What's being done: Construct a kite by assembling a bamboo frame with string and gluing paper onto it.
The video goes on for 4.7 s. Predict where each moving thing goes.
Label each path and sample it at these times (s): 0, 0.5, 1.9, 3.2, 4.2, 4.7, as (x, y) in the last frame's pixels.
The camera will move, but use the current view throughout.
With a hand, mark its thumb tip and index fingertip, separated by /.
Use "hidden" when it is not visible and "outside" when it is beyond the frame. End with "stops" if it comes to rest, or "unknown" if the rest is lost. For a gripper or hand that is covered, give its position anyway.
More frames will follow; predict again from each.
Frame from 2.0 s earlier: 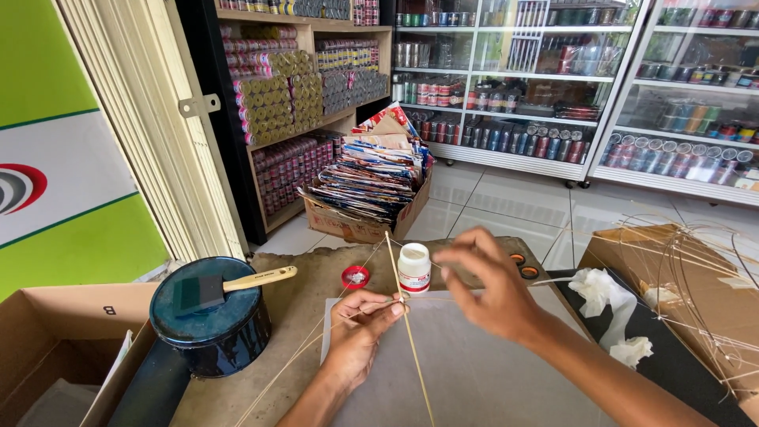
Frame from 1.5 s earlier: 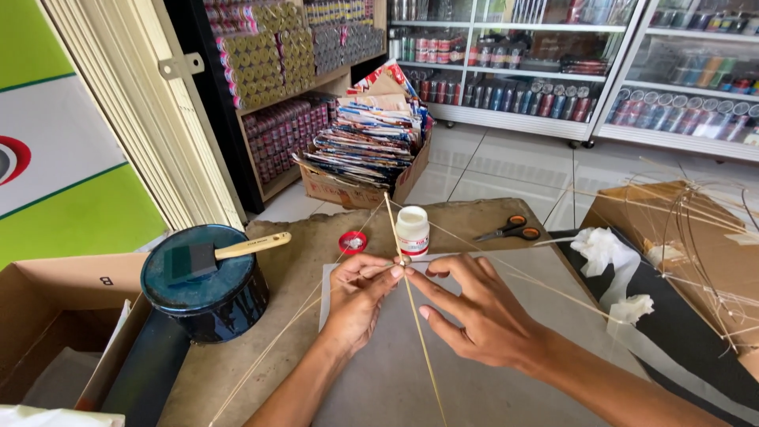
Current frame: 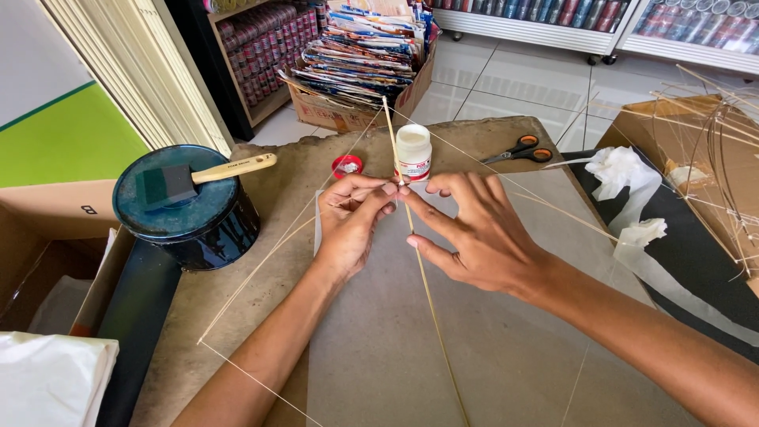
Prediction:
left hand: (392, 188)/(387, 181) (396, 189)/(389, 184) (407, 190)/(392, 189) (384, 182)/(373, 180) stops
right hand: (412, 239)/(399, 195) (413, 237)/(403, 205) (418, 248)/(409, 202) (442, 140)/(423, 128) (436, 150)/(426, 124) (450, 232)/(405, 229)

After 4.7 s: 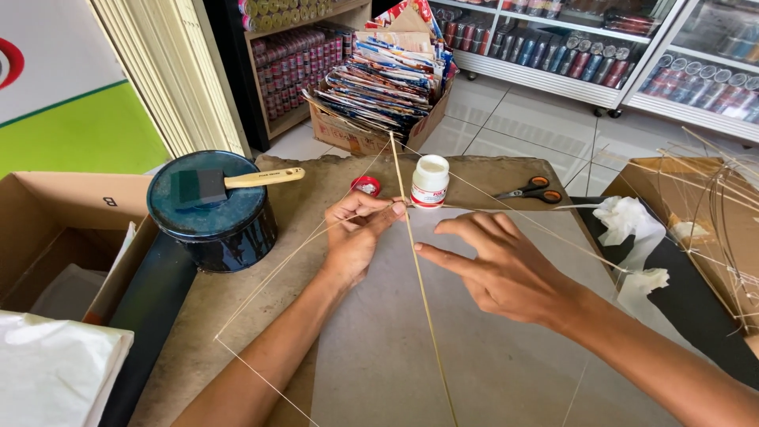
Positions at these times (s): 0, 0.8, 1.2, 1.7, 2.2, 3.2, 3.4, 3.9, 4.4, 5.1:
left hand: (406, 206)/(394, 203) (405, 205)/(393, 201) (401, 203)/(390, 201) (394, 200)/(382, 206) (396, 201)/(385, 204) (398, 198)/(386, 197) (396, 198)/(384, 197) (393, 199)/(382, 204) stops
right hand: (466, 258)/(423, 250) (459, 255)/(420, 257) (463, 297)/(425, 307) (487, 331)/(438, 357) (469, 257)/(410, 254) (462, 259)/(412, 239) (456, 250)/(409, 235) (474, 310)/(419, 314) (472, 317)/(418, 322) (440, 332)/(438, 332)

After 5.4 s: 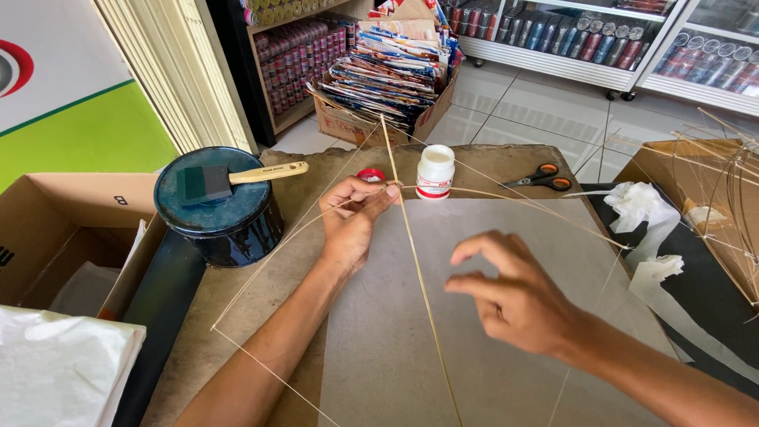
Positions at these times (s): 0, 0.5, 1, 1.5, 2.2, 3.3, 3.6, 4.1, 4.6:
bamboo kite frame with string: (417, 263) (415, 262) (415, 241) (414, 244) (414, 245) (434, 261) (441, 252) stops
left hand: (396, 191)/(384, 193) (396, 190)/(384, 187) (405, 160)/(396, 157) (403, 162)/(392, 161) (406, 164)/(395, 162) (414, 177)/(407, 174) (412, 207)/(417, 194) (426, 232)/(434, 209) (428, 233)/(430, 215)
right hand: (490, 285)/(450, 288) (467, 156)/(453, 140) (440, 179)/(437, 161) (444, 180)/(440, 165) (446, 176)/(443, 159) (461, 186)/(448, 155) (465, 174)/(457, 148) (462, 173)/(454, 154) (460, 172)/(451, 155)

